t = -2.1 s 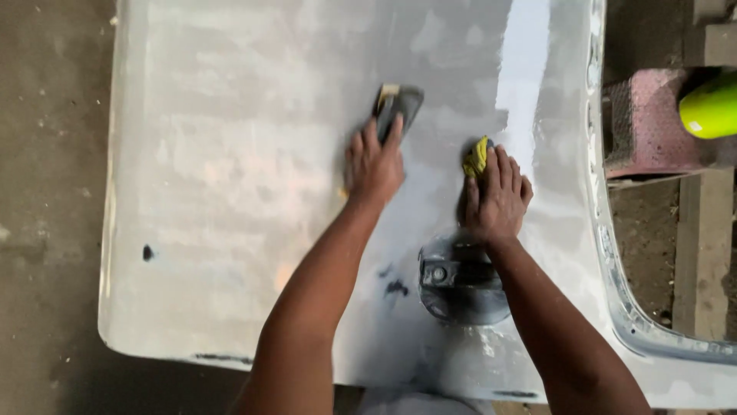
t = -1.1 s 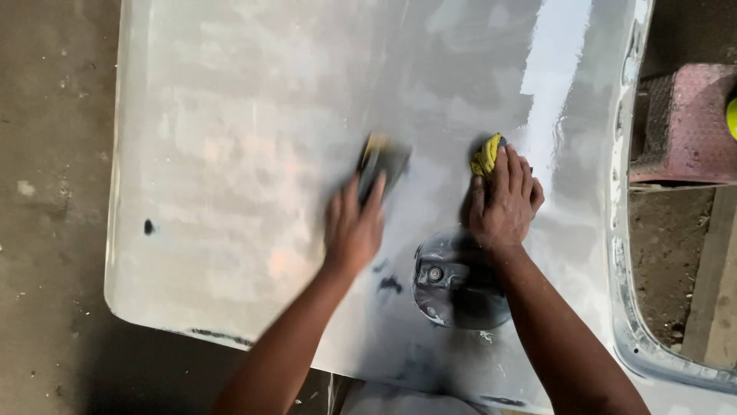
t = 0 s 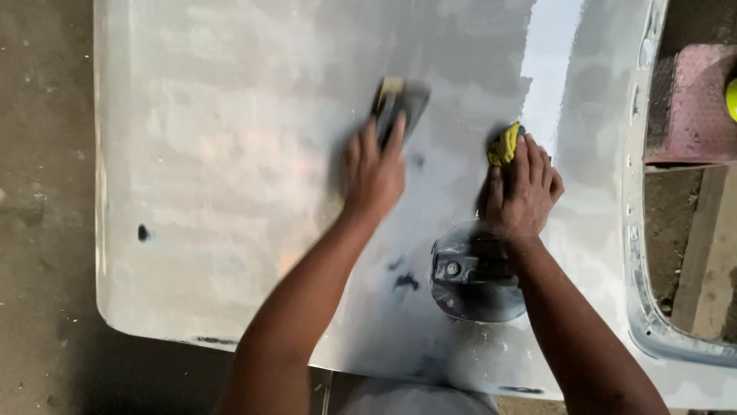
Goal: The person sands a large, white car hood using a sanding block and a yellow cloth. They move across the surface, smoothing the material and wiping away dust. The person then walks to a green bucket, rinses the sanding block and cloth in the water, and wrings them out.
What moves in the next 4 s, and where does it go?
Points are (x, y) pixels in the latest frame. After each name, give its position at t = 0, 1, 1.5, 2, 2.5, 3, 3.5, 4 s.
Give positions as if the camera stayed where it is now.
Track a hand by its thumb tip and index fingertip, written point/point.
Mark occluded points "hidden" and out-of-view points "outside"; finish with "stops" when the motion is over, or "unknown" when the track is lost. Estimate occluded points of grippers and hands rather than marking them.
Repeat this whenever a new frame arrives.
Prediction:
long sanding block wrapped in dark sandpaper: (386, 129) (395, 70) (367, 166) (371, 211) (407, 57) (367, 253) (379, 252) (409, 72)
left hand: (396, 158)/(399, 116) (404, 95)/(408, 52) (378, 196)/(380, 156) (379, 243)/(386, 204) (419, 82)/(425, 43) (377, 276)/(384, 247) (385, 279)/(391, 244) (424, 95)/(420, 52)
right hand: (495, 172)/(520, 138) (500, 164)/(523, 130) (493, 169)/(517, 135) (496, 172)/(520, 137) (500, 172)/(524, 139) (505, 175)/(530, 141) (509, 167)/(532, 135) (511, 166)/(532, 132)

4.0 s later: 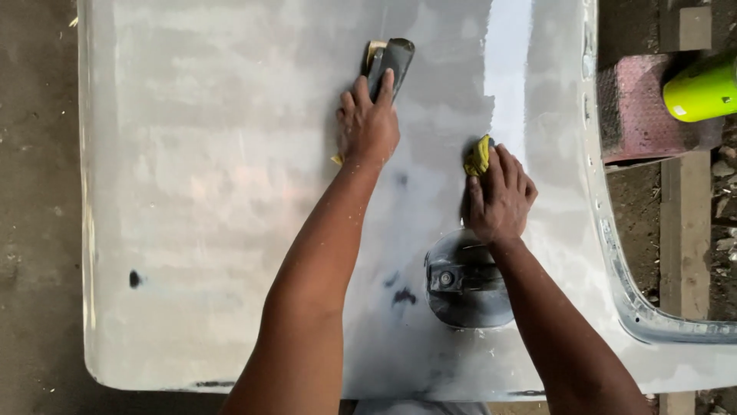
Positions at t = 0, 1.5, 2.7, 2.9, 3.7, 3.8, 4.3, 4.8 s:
long sanding block wrapped in dark sandpaper: (378, 90) (517, 52) (524, 145) (516, 28) (504, 35) (513, 80) (500, 55) (501, 168)
yellow cloth with a scrap of dark sandpaper: (479, 157) (570, 240) (568, 255) (568, 255) (561, 256) (562, 264) (564, 269) (571, 261)
left hand: (393, 112)/(388, 72) (517, 81)/(532, 38) (518, 169)/(544, 138) (520, 56)/(537, 14) (504, 54)/(525, 13) (514, 111)/(531, 71) (506, 75)/(520, 39) (499, 194)/(521, 161)
right hand: (474, 179)/(492, 148) (566, 264)/(585, 233) (569, 277)/(579, 248) (570, 278)/(580, 247) (565, 285)/(574, 252) (567, 285)/(577, 253) (567, 291)/(576, 259) (573, 284)/(582, 252)

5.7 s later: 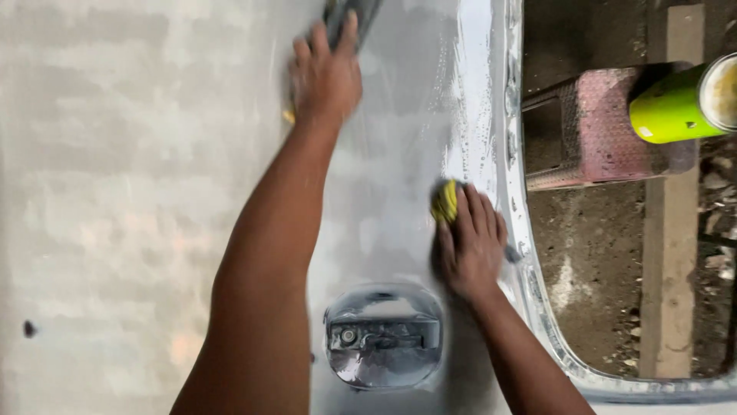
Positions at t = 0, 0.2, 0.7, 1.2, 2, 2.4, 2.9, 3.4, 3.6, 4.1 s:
long sanding block wrapped in dark sandpaper: (335, 40) (340, 65) (318, 60) (325, 195) (349, 195) (295, 37) (298, 100) (291, 171) (303, 135) (354, 188)
yellow cloth with a scrap of dark sandpaper: (447, 202) (444, 178) (451, 178) (453, 177) (451, 178) (449, 176) (448, 170) (458, 168) (459, 163) (472, 59)
left hand: (354, 61)/(351, 13) (353, 93)/(351, 51) (333, 88)/(329, 45) (335, 223)/(336, 181) (354, 232)/(366, 191) (316, 57)/(303, 7) (316, 132)/(309, 86) (309, 211)/(300, 166) (319, 170)/(313, 124) (361, 222)/(372, 181)
right hand: (445, 224)/(463, 190) (442, 200)/(460, 164) (448, 203)/(469, 167) (449, 202)/(469, 165) (449, 201)/(468, 165) (448, 200)/(465, 163) (447, 196)/(465, 159) (455, 192)/(475, 155) (454, 188)/(477, 153) (458, 82)/(495, 42)

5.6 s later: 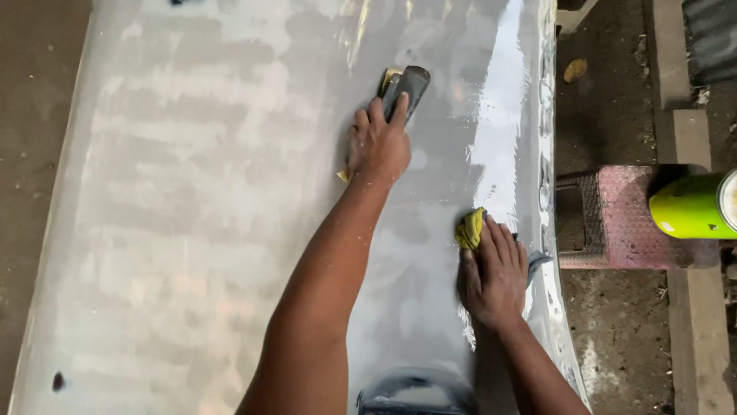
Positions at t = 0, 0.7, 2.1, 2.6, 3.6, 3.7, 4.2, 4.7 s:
long sanding block wrapped in dark sandpaper: (390, 114) (431, 131) (465, 188) (395, 135) (285, 340) (258, 348) (221, 407) outside
yellow cloth with a scrap of dark sandpaper: (471, 231) (476, 232) (513, 251) (485, 245) (459, 168) (447, 124) (257, 325) (284, 321)
left hand: (398, 138)/(400, 102) (439, 156)/(448, 121) (467, 210)/(487, 172) (405, 162)/(407, 125) (307, 371)/(304, 334) (272, 378)/(260, 342) outside/(231, 393) outside
right hand: (469, 253)/(482, 221) (476, 255)/(489, 228) (515, 266)/(521, 256) (489, 262)/(497, 247) (464, 195)/(475, 164) (443, 148)/(456, 119) (286, 350)/(266, 322) (305, 339)/(287, 320)

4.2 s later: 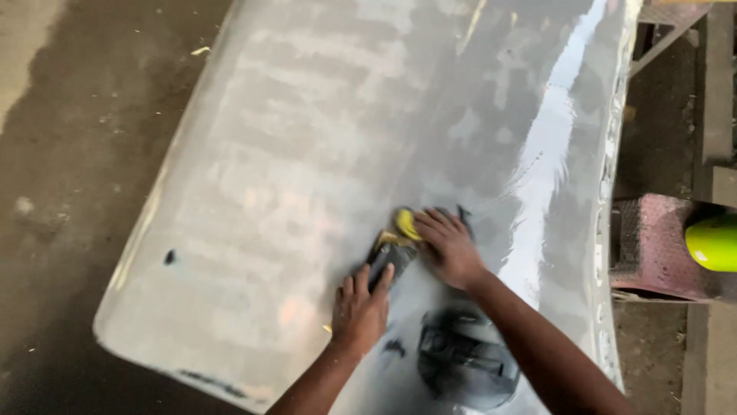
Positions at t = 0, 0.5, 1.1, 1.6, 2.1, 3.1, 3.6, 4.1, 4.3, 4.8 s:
long sanding block wrapped in dark sandpaper: (375, 274) (361, 302) (260, 314) (168, 256) (158, 210) outside outside outside outside outside
yellow cloth with a scrap of dark sandpaper: (409, 224) (431, 224) (251, 276) (175, 220) (69, 141) outside outside outside outside outside
left hand: (384, 296)/(386, 265) (373, 322)/(366, 285) (247, 300)/(265, 280) (152, 243)/(166, 227) (143, 199)/(154, 188) outside outside outside outside outside
right hand: (426, 246)/(417, 222) (443, 240)/(435, 222) (256, 288)/(260, 263) (181, 210)/(184, 204) (74, 131)/(76, 114) outside outside outside outside outside

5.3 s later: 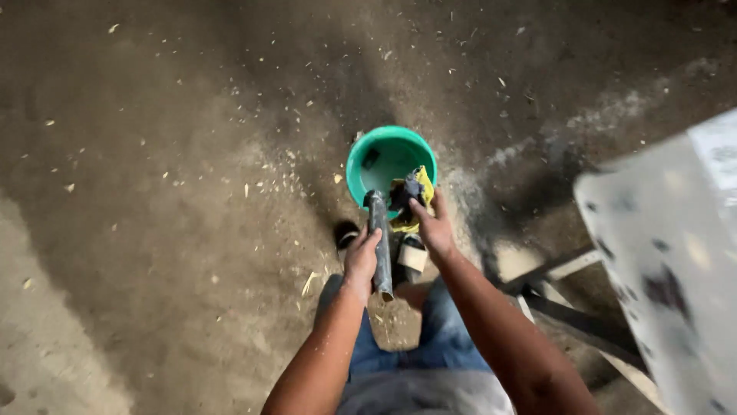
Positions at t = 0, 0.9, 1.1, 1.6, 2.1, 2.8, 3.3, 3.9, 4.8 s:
long sanding block wrapped in dark sandpaper: (380, 246) (388, 189) (382, 193) (388, 198) (381, 192) (381, 195) (390, 190) (383, 194) (389, 192)
yellow cloth with a scrap of dark sandpaper: (413, 195) hidden hidden (393, 162) (397, 193) (405, 182) (392, 177) (398, 177) (407, 179)
left hand: (378, 226)/(380, 217) (391, 176)/(383, 172) (385, 179)/(378, 177) (386, 179)/(393, 183) (383, 174)/(384, 173) (383, 180)/(376, 177) (388, 175)/(390, 171) (383, 181)/(374, 178) (386, 179)/(390, 178)
right hand: (412, 201)/(420, 189) (397, 199)/(402, 195) (404, 202)/(410, 202) (395, 160)/(397, 160) (398, 196)/(403, 198) (421, 185)/(423, 188) (394, 165)/(391, 166) (398, 203)/(395, 200) (406, 181)/(406, 186)

